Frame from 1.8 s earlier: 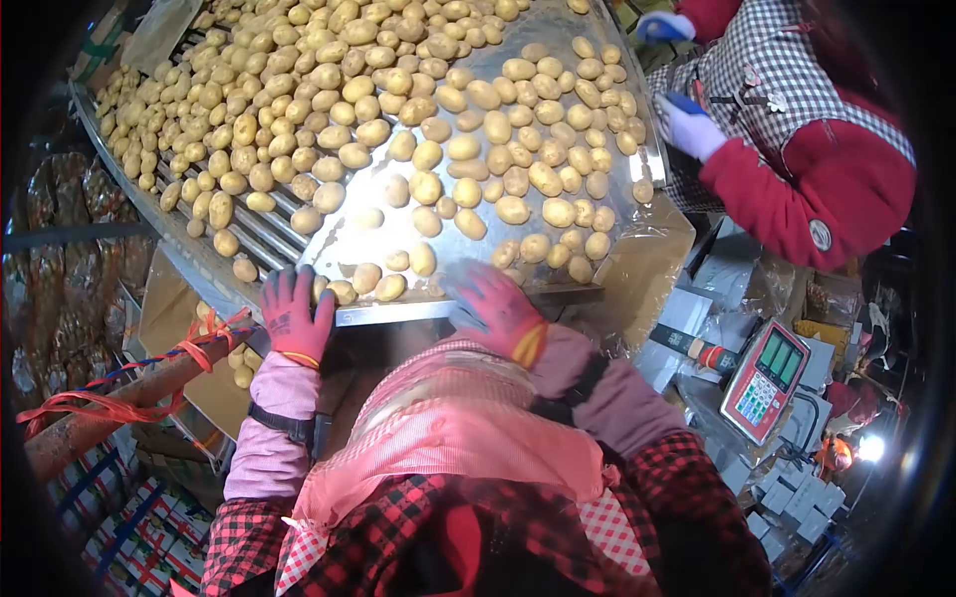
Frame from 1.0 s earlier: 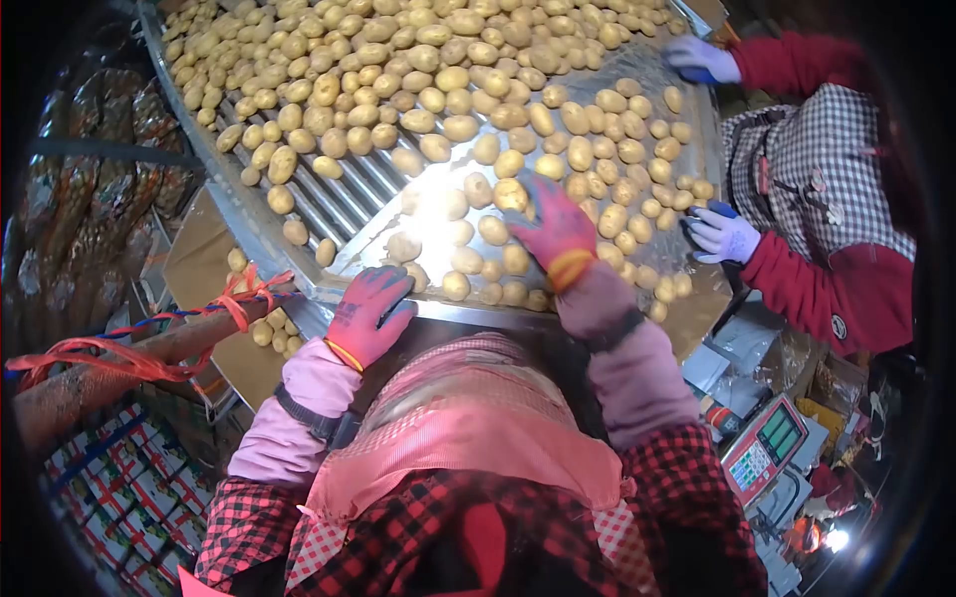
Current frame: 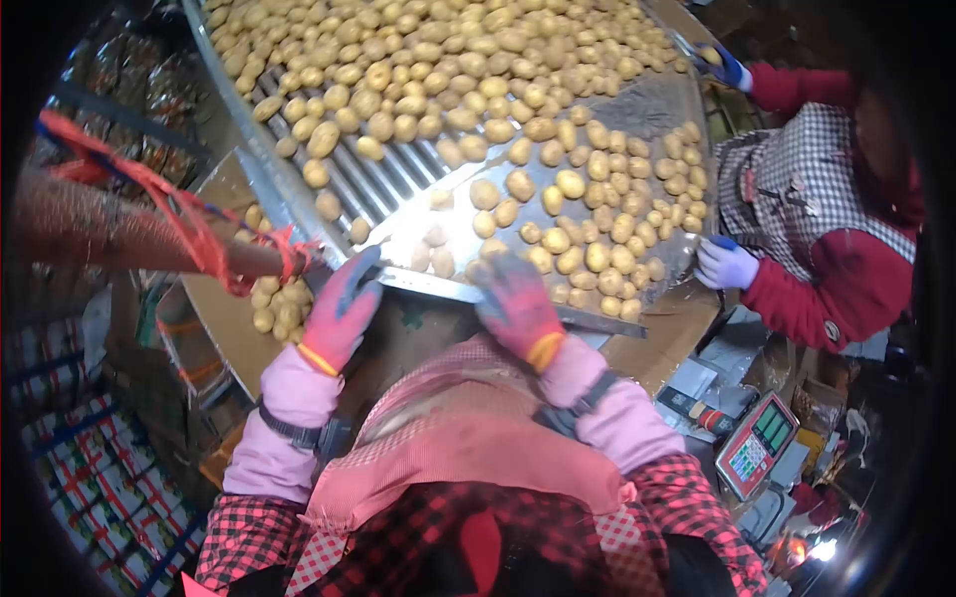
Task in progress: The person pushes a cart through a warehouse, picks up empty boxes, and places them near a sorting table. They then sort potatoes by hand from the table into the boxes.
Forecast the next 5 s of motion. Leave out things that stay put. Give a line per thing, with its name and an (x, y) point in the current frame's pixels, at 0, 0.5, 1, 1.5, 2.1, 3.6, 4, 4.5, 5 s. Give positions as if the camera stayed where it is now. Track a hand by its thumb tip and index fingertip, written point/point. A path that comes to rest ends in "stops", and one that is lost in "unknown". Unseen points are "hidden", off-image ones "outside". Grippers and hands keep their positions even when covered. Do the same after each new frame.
oblong yellow potato: hidden hidden (476, 29) (435, 136) (402, 201) hidden hidden hidden hidden
large oval yellow potato: (323, 139) (323, 139) (323, 139) (323, 139) (323, 139) (323, 139) (323, 139) (367, 149) (393, 297)
left hand: (375, 291)/(371, 251) (404, 217)/(387, 178) (393, 205)/(376, 173) (424, 163)/(452, 165) (396, 178)/(442, 172) (451, 243)/(436, 196) (403, 204)/(408, 181) (281, 295)/(319, 275) (347, 266)/(406, 256)
right hand: (491, 309)/(493, 266) (546, 187)/(574, 140) (486, 36)/(490, 22) (457, 105)/(463, 78) (470, 115)/(462, 91) (390, 116)/(373, 83) (419, 164)/(404, 141) (371, 141)/(363, 156) (535, 256)/(507, 257)

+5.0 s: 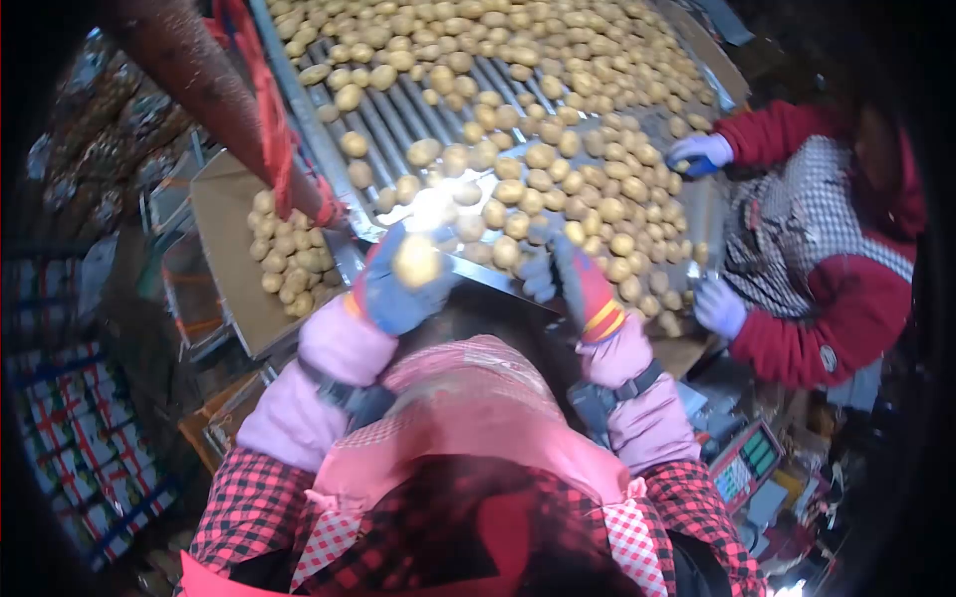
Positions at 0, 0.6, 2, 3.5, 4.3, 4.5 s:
left hand: (382, 221)/(439, 222) (447, 272)/(452, 239) (486, 228)/(489, 184) (319, 253)/(347, 243) (429, 176)/(417, 141) (421, 173)/(412, 144)
right hand: (555, 242)/(528, 242) (557, 244)/(585, 211) (634, 217)/(642, 198) (530, 313)/(542, 276) (536, 19)/(554, 1) (483, 45)/(501, 27)

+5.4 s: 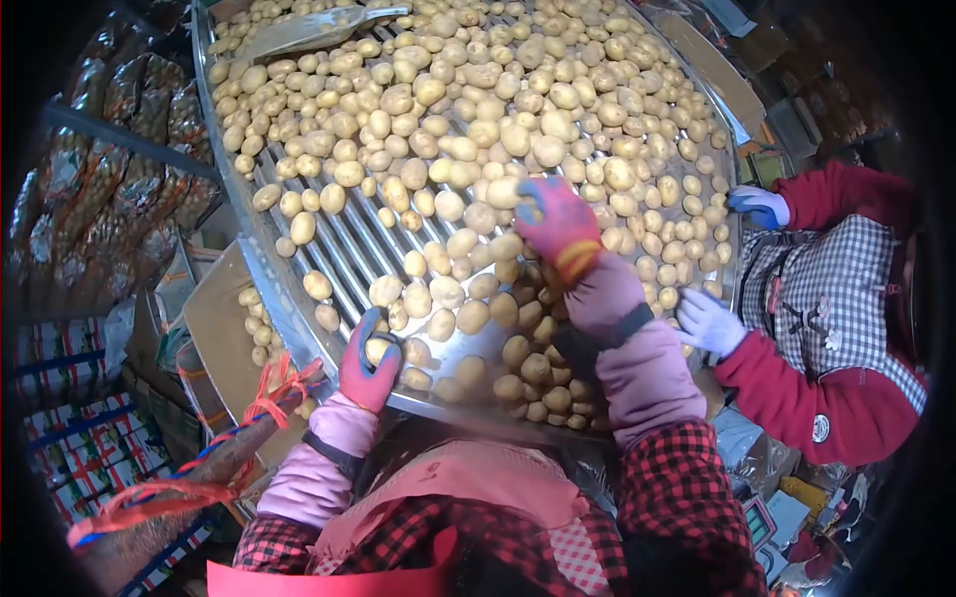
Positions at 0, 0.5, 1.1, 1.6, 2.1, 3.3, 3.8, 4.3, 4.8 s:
oval yellow potato: (379, 352) (432, 407) (290, 474) hidden hidden hidden hidden hidden hidden
pale yellow potato: (508, 193) (444, 353) hidden hidden hidden hidden hidden hidden hidden
round yellow potato: hidden hidden hidden hidden (401, 391) (325, 460) hidden hidden hidden
small brownish potato: hidden hidden hidden hidden hidden (393, 439) (297, 479) hidden hidden
left hand: (393, 353)/(371, 314) (418, 371)/(456, 353) (252, 431)/(262, 413) (358, 401)/(410, 407) (391, 360)/(425, 358) (355, 462)/(343, 437) (294, 474)/(299, 457) (240, 394)/(253, 378) (477, 368)/(495, 339)
right hand: (513, 215)/(524, 178) (436, 384)/(444, 325) (588, 180)/(601, 159) (450, 267)/(445, 237) (549, 325)/(552, 298) (396, 476)/(386, 401) (325, 504)/(302, 471) (478, 481)/(489, 445) (460, 378)/(481, 333)

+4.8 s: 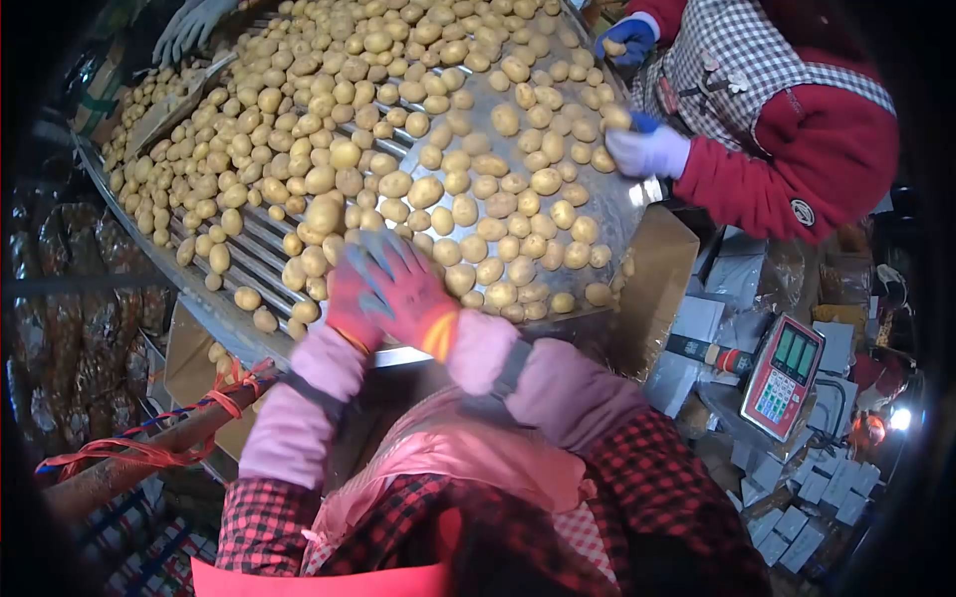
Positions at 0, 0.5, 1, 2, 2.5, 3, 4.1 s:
small round yellow potato: hidden hidden (394, 190) (322, 343) (288, 431) hidden hidden
left hand: (391, 292)/(389, 255) (376, 318)/(361, 278) (335, 278)/(339, 258) (321, 335)/(333, 314) (270, 420)/(295, 415) (209, 412)/(217, 395) (351, 333)/(335, 297)
right hand: (370, 303)/(363, 249) (477, 224)/(480, 178) (407, 177)/(404, 154) (410, 182)/(407, 160) (419, 323)/(412, 298) (499, 344)/(499, 305) (545, 361)/(546, 328)

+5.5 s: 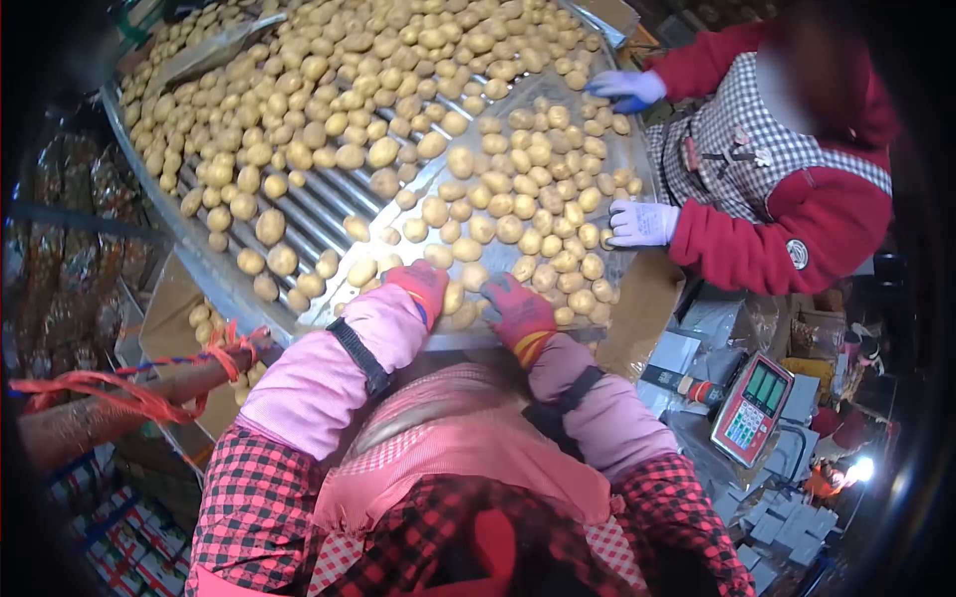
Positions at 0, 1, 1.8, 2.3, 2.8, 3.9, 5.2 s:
small yellow potato: hidden (319, 298) (368, 257) (326, 291) (341, 272) (342, 284) (283, 534)
small yellow potato: hidden hidden (374, 177) (336, 309) (342, 293) (336, 300) (295, 541)
small oval potato: hidden hidden hidden (418, 136) (376, 158) hidden hidden
left hand: (436, 300)/(436, 280) (322, 274)/(336, 264) (337, 236)/(374, 228) (304, 287)/(337, 278) (312, 251)/(348, 245) (345, 285)/(351, 266) (283, 533)/(275, 525)
right hand: (489, 320)/(487, 288) (445, 181)/(437, 165) (382, 201)/(370, 181) (413, 144)/(400, 117) (387, 145)/(383, 131) (361, 157)/(350, 148) (157, 432)/(158, 445)

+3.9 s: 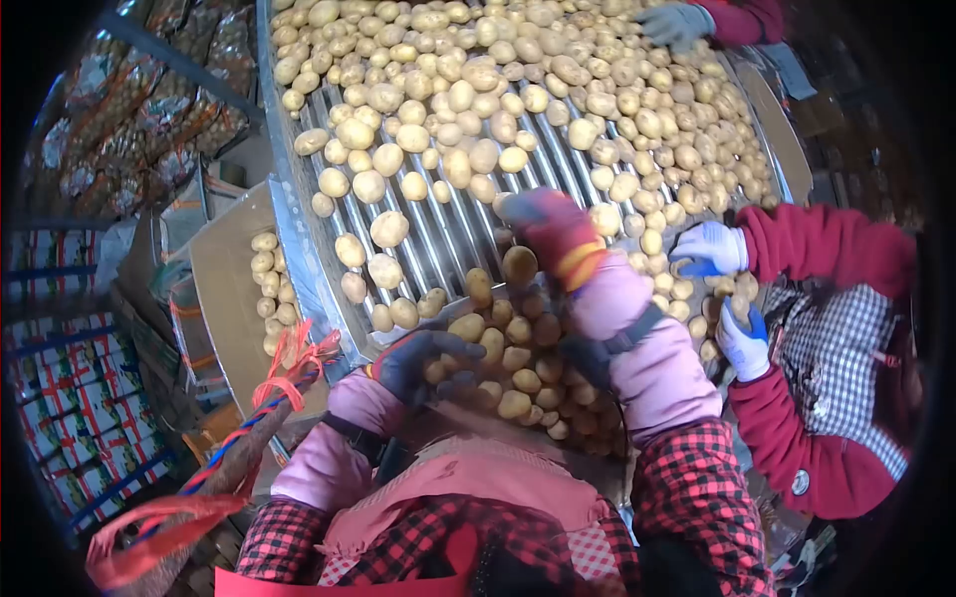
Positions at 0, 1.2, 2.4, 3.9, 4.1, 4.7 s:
small yellow potato: (448, 360) (249, 480) hidden hidden hidden hidden
small yellow potato: (435, 372) (257, 491) hidden hidden hidden hidden
left hand: (452, 365)/(464, 343) (251, 480)/(245, 469) (479, 353)/(463, 314) (442, 345)/(427, 300) (472, 386)/(478, 345) (411, 330)/(400, 289)
right hand: (526, 224)/(519, 204) (180, 386)/(175, 392) outside/(736, 587) (561, 344)/(575, 304) (554, 390)/(590, 355) (441, 155)/(439, 127)

